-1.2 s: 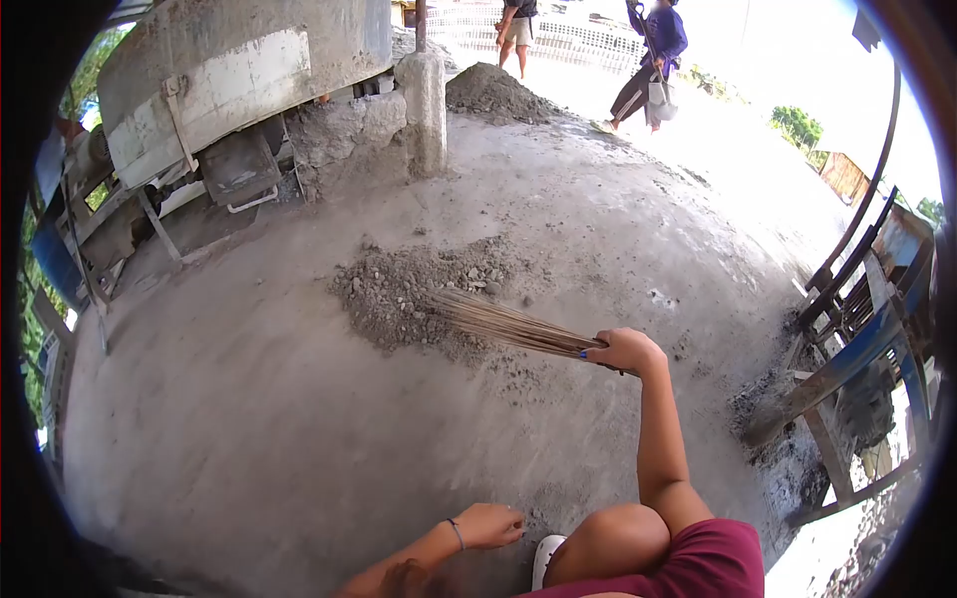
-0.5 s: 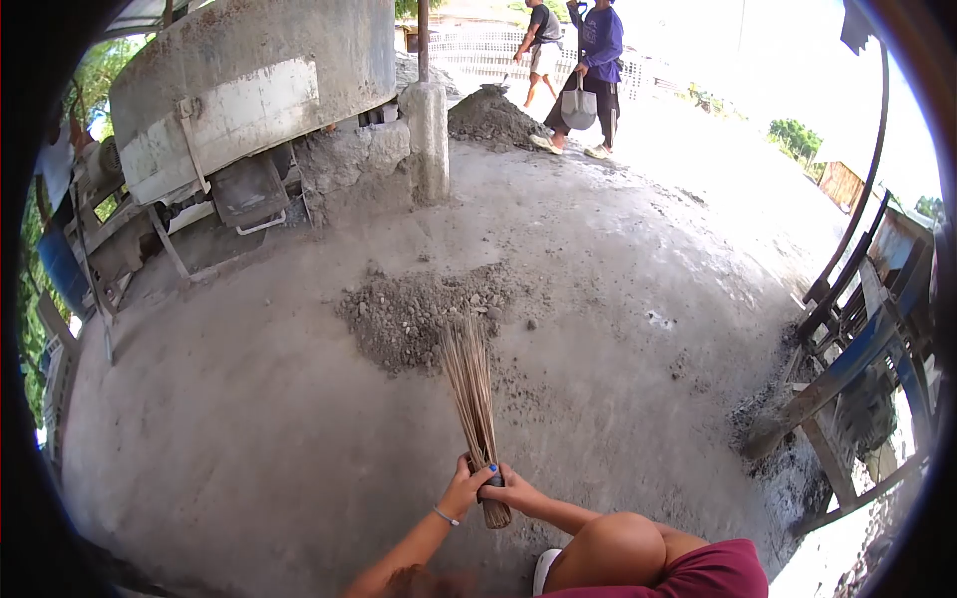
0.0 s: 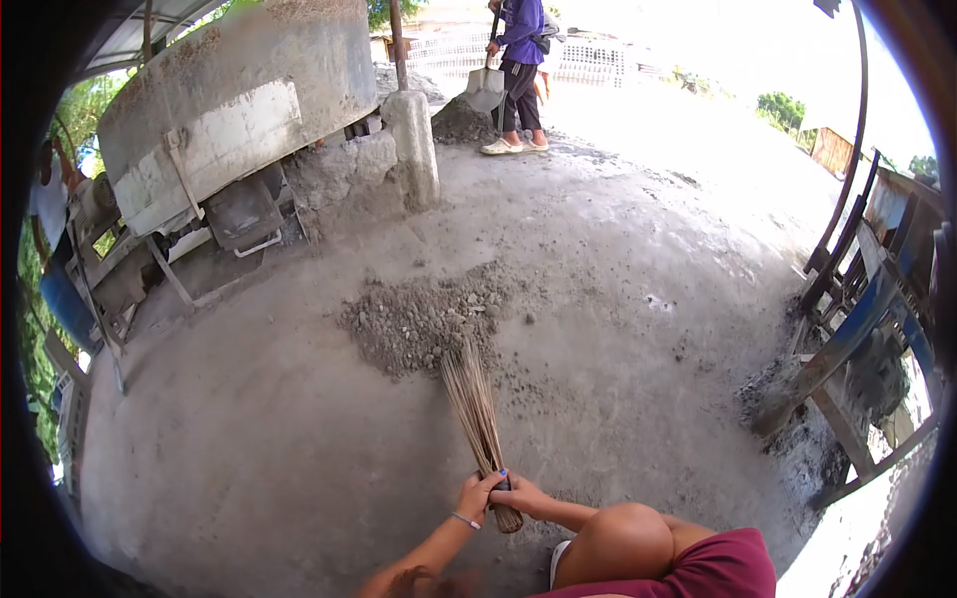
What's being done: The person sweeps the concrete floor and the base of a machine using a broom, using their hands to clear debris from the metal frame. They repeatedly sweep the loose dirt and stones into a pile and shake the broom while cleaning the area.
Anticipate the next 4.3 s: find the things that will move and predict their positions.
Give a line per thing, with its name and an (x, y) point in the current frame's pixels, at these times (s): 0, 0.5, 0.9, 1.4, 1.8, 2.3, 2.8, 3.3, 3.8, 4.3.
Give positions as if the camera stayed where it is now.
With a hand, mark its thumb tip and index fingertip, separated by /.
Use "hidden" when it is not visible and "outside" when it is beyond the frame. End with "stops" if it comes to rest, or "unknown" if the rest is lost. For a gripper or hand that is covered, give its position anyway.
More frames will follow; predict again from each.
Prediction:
stick broom: (480, 431) (495, 429) (456, 417) (375, 426) (255, 432) (343, 373) (181, 446) (238, 383) (290, 364) (229, 389)
left hand: (502, 475)/(500, 469) (507, 473)/(507, 470) (484, 449)/(483, 447) (422, 447)/(410, 442) (280, 433)/(279, 439) (354, 405)/(341, 401) (199, 464)/(195, 473) (252, 407)/(242, 400) (292, 384)/(296, 383) (212, 417)/(215, 412)
right hand: (487, 495)/(488, 478) (494, 496)/(497, 475) (478, 385)/(484, 376) (438, 475)/(433, 445) (457, 524)/(446, 517) (437, 539)/(423, 533) (418, 532)/(408, 529) (411, 454)/(415, 457) (291, 376)/(302, 391) (232, 395)/(242, 399)

